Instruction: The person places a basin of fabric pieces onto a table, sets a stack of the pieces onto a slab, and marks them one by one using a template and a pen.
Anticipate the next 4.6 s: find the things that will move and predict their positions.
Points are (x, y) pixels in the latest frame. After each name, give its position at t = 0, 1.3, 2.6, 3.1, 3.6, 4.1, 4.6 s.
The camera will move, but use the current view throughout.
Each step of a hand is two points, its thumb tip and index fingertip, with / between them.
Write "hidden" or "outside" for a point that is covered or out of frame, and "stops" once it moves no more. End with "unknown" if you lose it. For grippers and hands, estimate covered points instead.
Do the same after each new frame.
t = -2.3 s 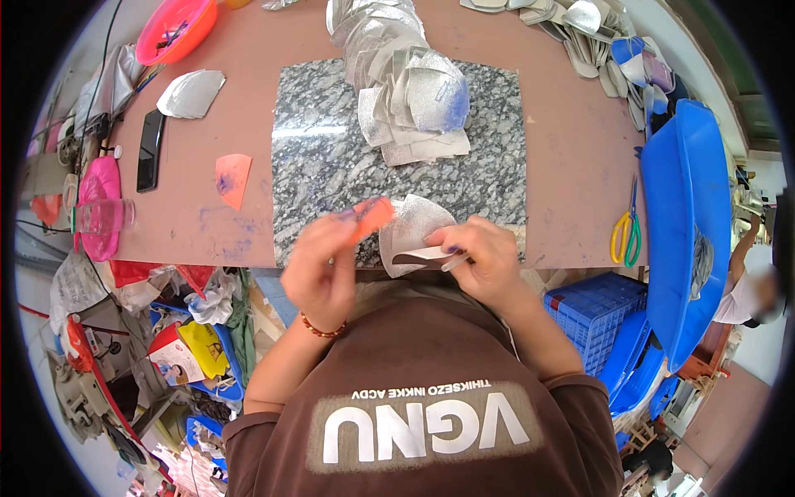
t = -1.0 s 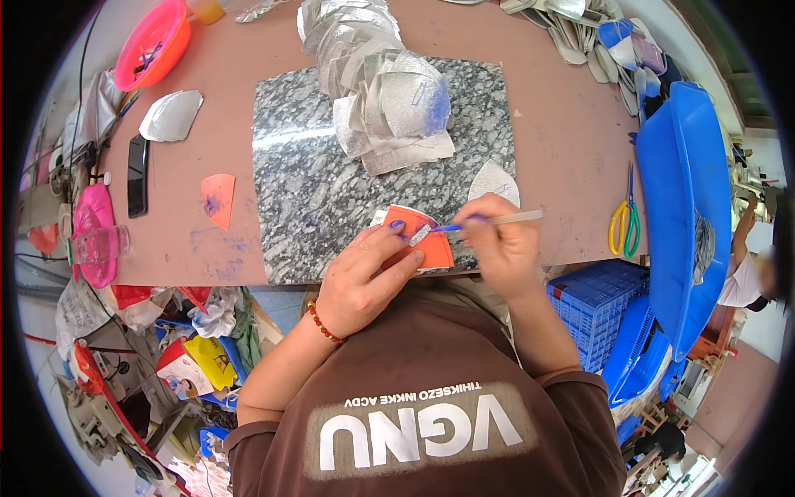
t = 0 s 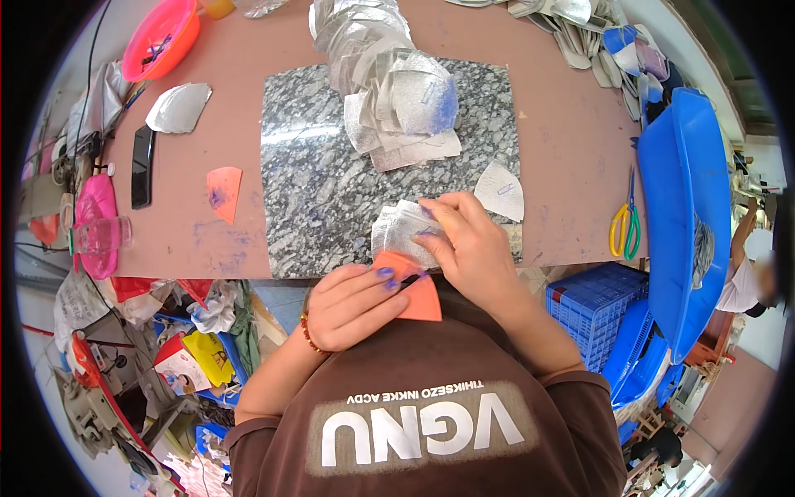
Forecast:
orange slotted template: (409, 286) (328, 243) (414, 239) (422, 240) (343, 257) (364, 215) (418, 243)
blue pen with clear barrel: hidden hidden (467, 235) (485, 207) hidden hidden hidden
silver fabric piece: (409, 232) (504, 183) (504, 183) (504, 183) (504, 183) (504, 183) hidden
silver fabric piece: hidden (427, 222) hidden hidden (404, 241) (403, 252) (498, 183)
left hand: (386, 306)/(397, 295) (316, 258)/(318, 248) (413, 271)/(424, 252) (407, 279)/(421, 263) (326, 270)/(327, 267) (343, 228)/(344, 201) (409, 277)/(426, 259)
right hand: (423, 239)/(427, 210) (443, 233)/(457, 217) (429, 236)/(437, 230) (447, 211)/(455, 206) (414, 242)/(414, 212) (422, 243)/(415, 237) (495, 198)/(510, 173)

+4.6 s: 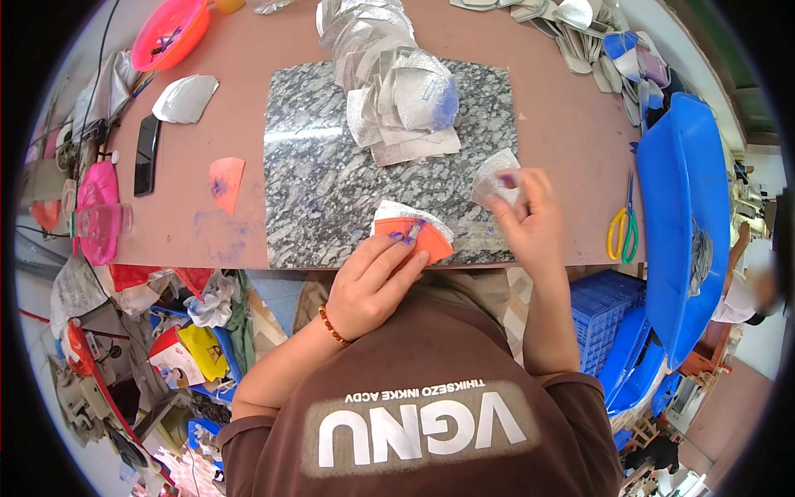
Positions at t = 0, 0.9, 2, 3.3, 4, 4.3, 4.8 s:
orange slotted template: (415, 239) (418, 234) (398, 306) (399, 244) (411, 237) (412, 237) (404, 229)
blue pen with clear barrel: hidden (518, 219) hidden (454, 234) (512, 226) (472, 229) (445, 254)
silver fabric piece: hidden hidden (394, 241) (502, 185) stops
left hand: (405, 273)/(422, 255) (410, 268)/(426, 251) (379, 315)/(389, 312) (385, 263)/(393, 253) (411, 272)/(419, 258) stops
right hand: (492, 197)/(507, 173) (506, 213)/(484, 219) (402, 249)/(403, 214) (425, 268)/(445, 200) (498, 219)/(471, 219) (430, 225)/(433, 223) (407, 253)/(417, 242)

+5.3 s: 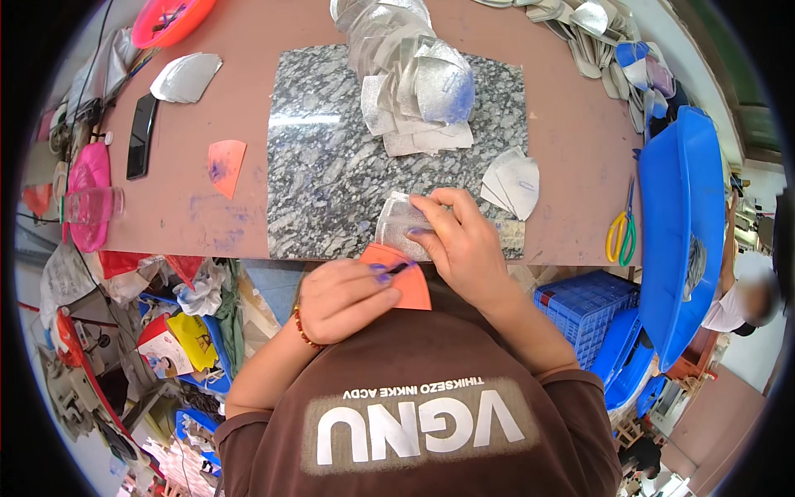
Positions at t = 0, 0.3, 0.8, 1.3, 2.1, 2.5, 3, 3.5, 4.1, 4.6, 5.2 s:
orange slotted template: (397, 276) (383, 220) (419, 232) (426, 232) (418, 225) (383, 262) (410, 220) (424, 235) (424, 233) (418, 230) (335, 227)
blue pen with clear barrel: (433, 264) (421, 271) (558, 161) (531, 188) (469, 246) (450, 261) (427, 278) (552, 168) (485, 228) (468, 248) (451, 262)
silver fabric piece: (405, 229) (411, 240) (514, 181) (519, 185) (519, 185) (519, 185) (519, 185) hidden hidden hidden hidden
silver fabric piece: hidden hidden hidden hidden hidden (413, 227) (417, 259) (516, 183) stops
left hand: (379, 299)/(390, 291) (362, 235)/(364, 225) (410, 269)/(424, 253) (415, 265)/(428, 250) (416, 267)/(427, 253) (370, 284)/(378, 274) (385, 239)/(398, 225) (414, 265)/(429, 254) (418, 266)/(429, 254) (411, 267)/(427, 252) (327, 239)/(325, 236)
right hand: (418, 237)/(416, 202) (427, 246)/(430, 244) (532, 183)/(550, 162) (496, 187)/(491, 180) (429, 247)/(434, 240) (423, 246)/(430, 205) (435, 251)/(442, 255) (531, 182)/(543, 170) (461, 220)/(452, 225) (430, 246)/(439, 237) (427, 247)/(431, 211)

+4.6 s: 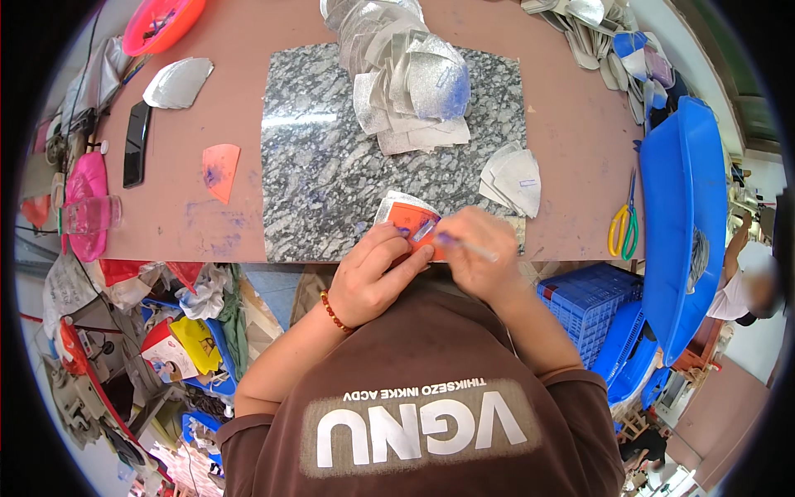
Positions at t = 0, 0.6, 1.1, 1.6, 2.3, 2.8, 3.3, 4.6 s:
orange slotted template: (416, 229) (331, 228) (398, 219) (419, 231) (422, 231) (423, 230) (416, 253) (342, 212)
blue pen with clear barrel: (467, 246) (450, 261) (437, 272) (550, 159) (497, 221) (478, 230) (465, 205) hidden
silver fabric piece: hidden (406, 234) (420, 261) (512, 176) stops
left hand: (410, 267)/(425, 252) (324, 241)/(321, 238) (382, 237)/(388, 227) (416, 267)/(425, 251) (420, 268)/(425, 252) (418, 267)/(428, 252) (397, 282)/(412, 266) (328, 227)/(330, 220)
right hand: (428, 246)/(437, 236) (425, 246)/(428, 210) (436, 249)/(443, 249) (527, 176)/(543, 157) (472, 213)/(464, 220) (442, 227)/(449, 222) (453, 214)/(454, 192) (411, 229)/(429, 196)

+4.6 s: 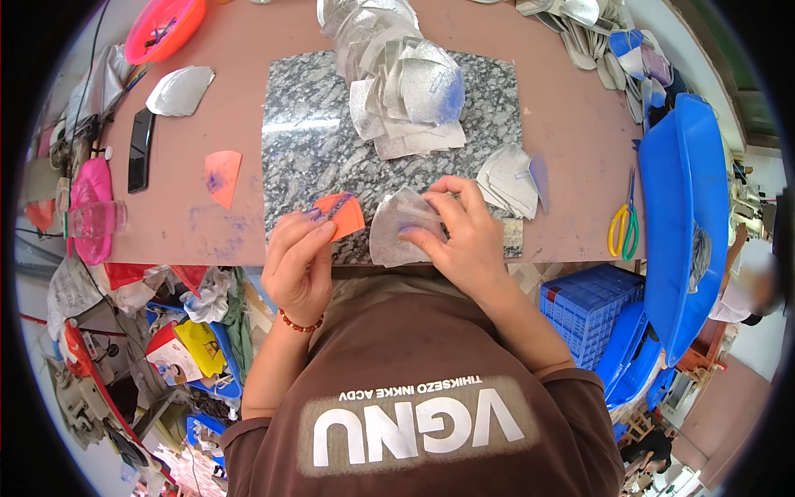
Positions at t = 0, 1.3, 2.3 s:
orange slotted template: (339, 216) (419, 233) (417, 233)
blue pen with clear barrel: hidden (485, 196) (469, 228)
silver fabric piece: (401, 230) (508, 174) (508, 174)
left hand: (326, 231)/(328, 224) (413, 270)/(428, 252) (409, 271)/(425, 251)
right hand: (408, 231)/(425, 199) (453, 207)/(463, 191) (433, 226)/(443, 215)

